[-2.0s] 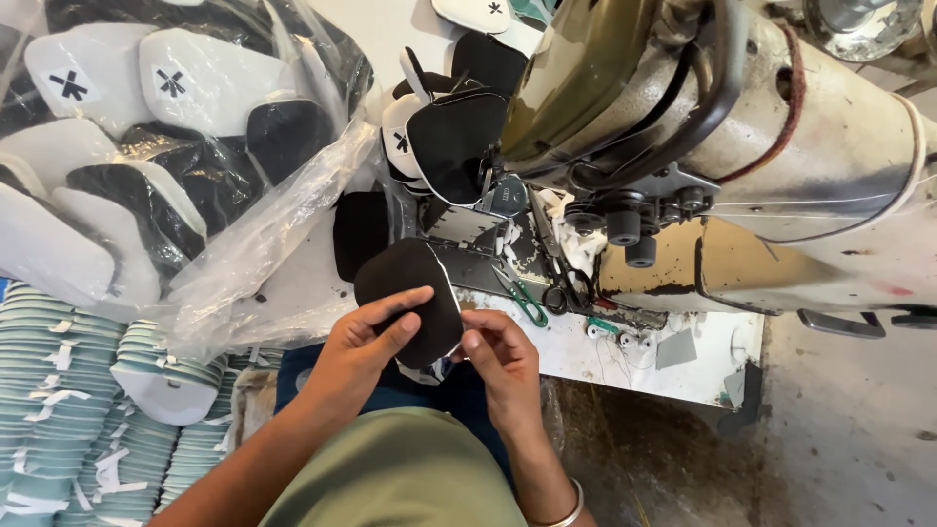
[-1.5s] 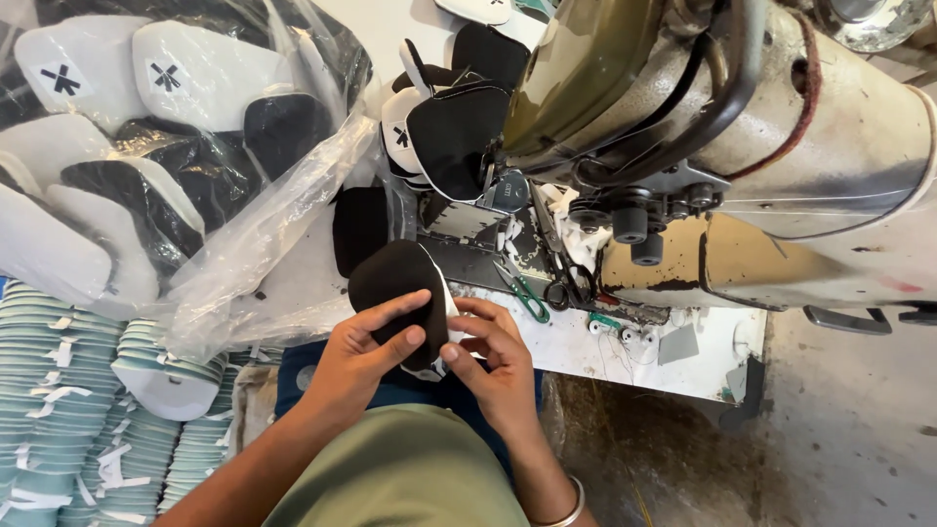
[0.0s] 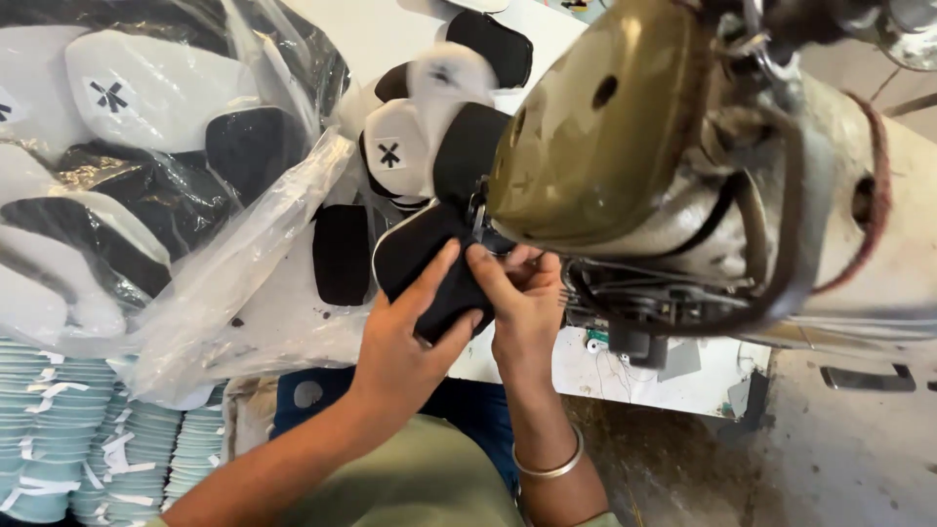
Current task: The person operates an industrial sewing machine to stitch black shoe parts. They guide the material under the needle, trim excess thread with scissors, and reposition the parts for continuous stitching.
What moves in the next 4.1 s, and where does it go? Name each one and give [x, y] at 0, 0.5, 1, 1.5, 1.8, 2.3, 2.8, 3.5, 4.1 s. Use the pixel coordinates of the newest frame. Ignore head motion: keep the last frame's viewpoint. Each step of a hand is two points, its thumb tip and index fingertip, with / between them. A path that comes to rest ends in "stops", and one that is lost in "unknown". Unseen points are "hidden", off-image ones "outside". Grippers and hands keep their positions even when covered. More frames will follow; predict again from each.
black shoe tongue piece with white backing: [429, 268] [425, 224] [442, 187] [416, 173] [400, 202] [396, 224] [419, 227] [427, 179] [452, 154]
black shoe tongue piece with white backing: [341, 253] [341, 253] [341, 253] [341, 253] [341, 253] [341, 253] [341, 253] [341, 253] [320, 251]
left hand: [474, 320]/[452, 248] [454, 282]/[457, 199] [454, 246]/[478, 163] [457, 239]/[445, 157] [415, 240]/[401, 195] [406, 266]/[397, 234] [448, 288]/[447, 253] [458, 236]/[458, 183] [350, 282]/[280, 233]
right hand: [480, 255]/[501, 259] [471, 259]/[511, 251] [476, 248]/[511, 262] [484, 238]/[510, 262] [474, 245]/[512, 262] [484, 238]/[513, 265] [479, 246]/[510, 272] [808, 329]/[850, 360] [804, 350]/[819, 347]

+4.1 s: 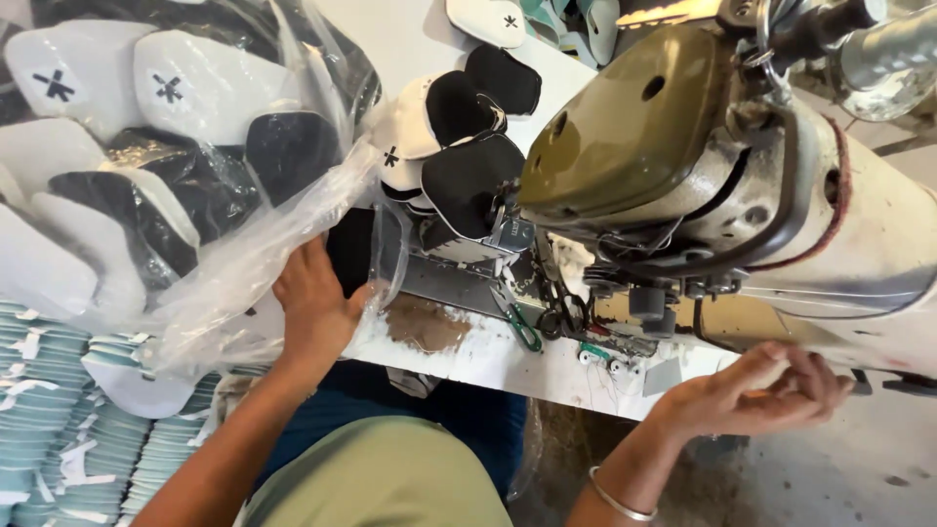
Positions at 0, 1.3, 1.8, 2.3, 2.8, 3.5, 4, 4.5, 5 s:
black shoe tongue piece with white backing: [350, 250] [353, 340] [397, 333] [456, 332] [459, 249] [473, 202] [474, 169] [447, 180] [456, 219]
left hand: [372, 283]/[318, 231] [329, 350]/[346, 296] [388, 379]/[411, 348] [457, 377]/[478, 324] [485, 309]/[476, 232] [468, 252]/[496, 182] [476, 225]/[500, 153] [435, 213]/[426, 179] [464, 279]/[465, 242]
right hand: [773, 356]/[786, 357] [400, 379]/[395, 374] [429, 386]/[433, 369] [481, 357]/[484, 326] [494, 257]/[518, 263] [491, 260]/[512, 270] [498, 235]/[527, 263] [494, 238]/[525, 263] [493, 249]/[521, 265]

